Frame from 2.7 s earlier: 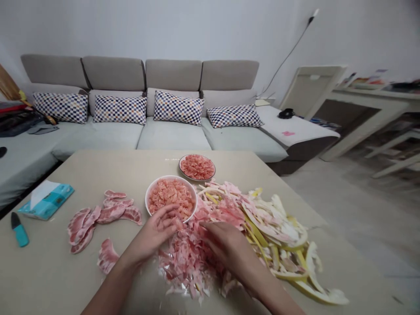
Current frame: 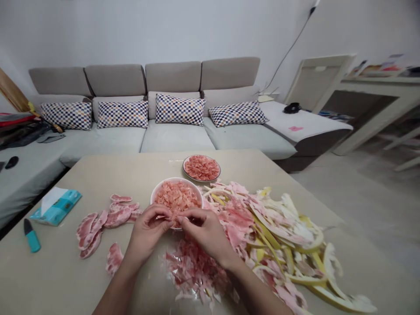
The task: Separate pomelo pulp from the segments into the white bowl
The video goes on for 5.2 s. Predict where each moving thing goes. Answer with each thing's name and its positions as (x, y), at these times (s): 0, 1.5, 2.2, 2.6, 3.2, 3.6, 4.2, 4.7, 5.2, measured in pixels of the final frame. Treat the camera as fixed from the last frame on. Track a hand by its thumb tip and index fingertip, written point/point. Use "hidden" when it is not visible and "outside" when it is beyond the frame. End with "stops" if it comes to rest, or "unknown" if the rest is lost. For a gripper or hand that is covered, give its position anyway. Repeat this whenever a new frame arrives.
small piece of pomelo pulp: (175, 219) (182, 246) (184, 245) (178, 251) (176, 253) (177, 242) (173, 241) (178, 245) (180, 246)
left hand: (174, 220)/(172, 218) (177, 249)/(183, 241) (176, 251)/(178, 244) (173, 257)/(183, 250) (166, 245)/(169, 245) (168, 235)/(168, 235) (169, 234)/(169, 232) (177, 243)/(178, 244) (178, 247)/(178, 248)
right hand: (179, 217)/(174, 220) (190, 256)/(181, 255) (191, 249)/(187, 253) (187, 256)/(178, 258) (192, 253)/(187, 259) (197, 244)/(196, 245) (191, 256)/(196, 238) (179, 251)/(183, 243) (187, 251)/(184, 246)

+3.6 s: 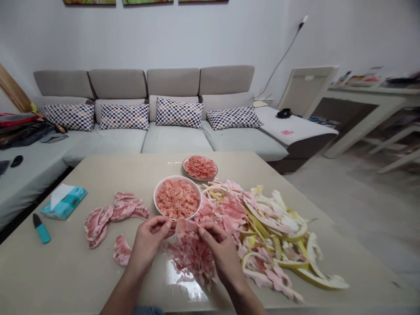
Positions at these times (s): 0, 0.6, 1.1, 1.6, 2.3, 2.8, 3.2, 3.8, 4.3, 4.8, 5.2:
small piece of pomelo pulp: (180, 227) (177, 227) (181, 231) (184, 231) (183, 233) (185, 235) (188, 233) (189, 234) (189, 235) (189, 241) (185, 236)
left hand: (173, 222)/(172, 222) (174, 221)/(173, 221) (181, 228)/(181, 230) (182, 231)/(182, 233) (180, 235)/(184, 234) (185, 236)/(187, 238) (186, 236)/(187, 236) (188, 239)/(190, 241) (189, 239)/(189, 230) (190, 243)/(190, 246) (188, 238)/(189, 236)
right hand: (198, 228)/(197, 230) (192, 239)/(197, 224) (182, 236)/(186, 230) (189, 235)/(187, 231) (192, 241)/(185, 233) (189, 240)/(186, 233) (194, 233)/(190, 234) (191, 239)/(189, 239) (191, 236)/(189, 237) (195, 236)/(192, 239) (202, 230)/(199, 232)

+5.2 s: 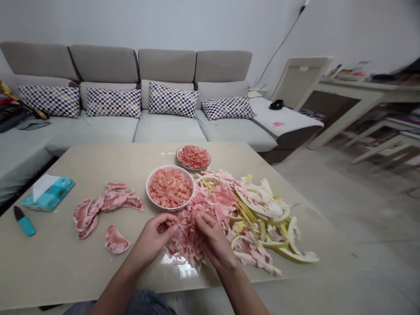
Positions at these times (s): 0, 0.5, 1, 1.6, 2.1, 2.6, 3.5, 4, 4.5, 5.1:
small piece of pomelo pulp: (177, 224) (182, 223) (178, 224) (179, 226) (184, 229) (182, 229) (169, 206) (167, 195) stops
left hand: (181, 225)/(182, 223) (180, 229)/(182, 223) (176, 228)/(179, 230) (177, 228)/(184, 229) (182, 232)/(186, 237) (179, 234)/(186, 236) (164, 211)/(166, 207) (166, 196)/(166, 193) (170, 193)/(165, 190) (164, 198)/(167, 193)
right hand: (195, 217)/(192, 219) (185, 219)/(183, 218) (183, 220)/(181, 220) (182, 226)/(181, 221) (185, 225)/(183, 224) (189, 217)/(185, 214) (173, 203)/(171, 206) (168, 196)/(165, 191) stops

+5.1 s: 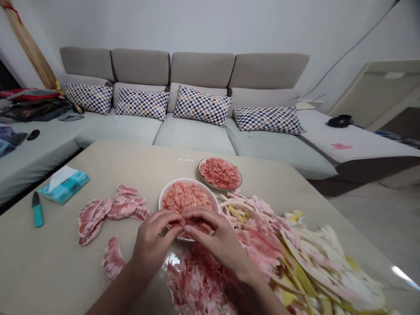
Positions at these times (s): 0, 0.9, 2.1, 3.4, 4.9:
left hand: (178, 225)/(182, 221) (184, 224)/(183, 219) (187, 225)/(184, 220) (190, 227)/(183, 224) (181, 220)/(181, 230)
right hand: (185, 227)/(182, 219) (192, 222)/(188, 221) (194, 222)/(185, 218) (190, 227)/(188, 232) (208, 213)/(203, 215)

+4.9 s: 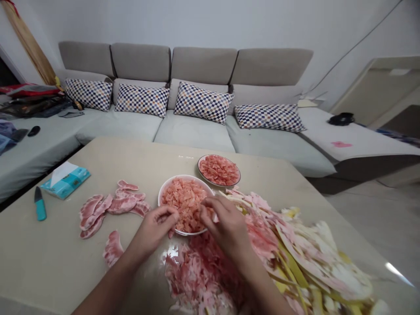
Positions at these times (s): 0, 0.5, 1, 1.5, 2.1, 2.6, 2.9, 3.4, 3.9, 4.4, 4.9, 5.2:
pink pomelo segment: (113, 249) (113, 249) (113, 249) (113, 249) (113, 249) (113, 249) (113, 249) (113, 249) (113, 249) (113, 249) (89, 293) (85, 284)
left hand: (179, 214)/(179, 223) (174, 191)/(180, 190) (185, 201)/(191, 195) (193, 194)/(204, 187) (177, 184)/(180, 180) (161, 195)/(175, 193) (161, 185)/(167, 185) (191, 175)/(192, 171) (153, 180)/(154, 173) (105, 247)/(117, 238) (109, 273)/(120, 256) (111, 255)/(117, 241)
right hand: (205, 207)/(200, 209) (258, 235)/(266, 264) outside outside outside outside outside unknown

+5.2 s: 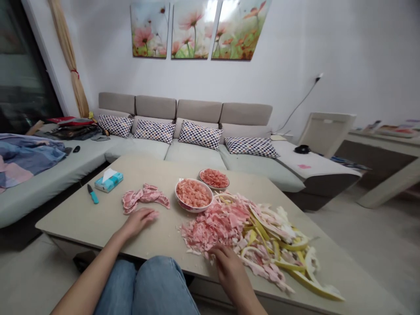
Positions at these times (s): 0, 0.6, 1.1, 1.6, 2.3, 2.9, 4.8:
pink pomelo segment: (151, 215) (136, 201) (136, 207) (159, 211) (162, 212) (162, 212) (189, 221)
pile of pink membrane scraps: (205, 231) (205, 231) (205, 231) (205, 231) (234, 218) (229, 219) (229, 219)
left hand: (153, 217)/(155, 211) (130, 195)/(138, 190) (129, 201)/(136, 198) (162, 201)/(159, 202) (163, 203)/(161, 202) (162, 204)/(163, 202) (196, 208)/(191, 210)
right hand: (217, 256)/(207, 251) (173, 228)/(168, 227) (154, 219)/(154, 216) (208, 192)/(203, 191) (211, 223)/(208, 221) (206, 237)/(204, 235) (297, 291)/(296, 286)

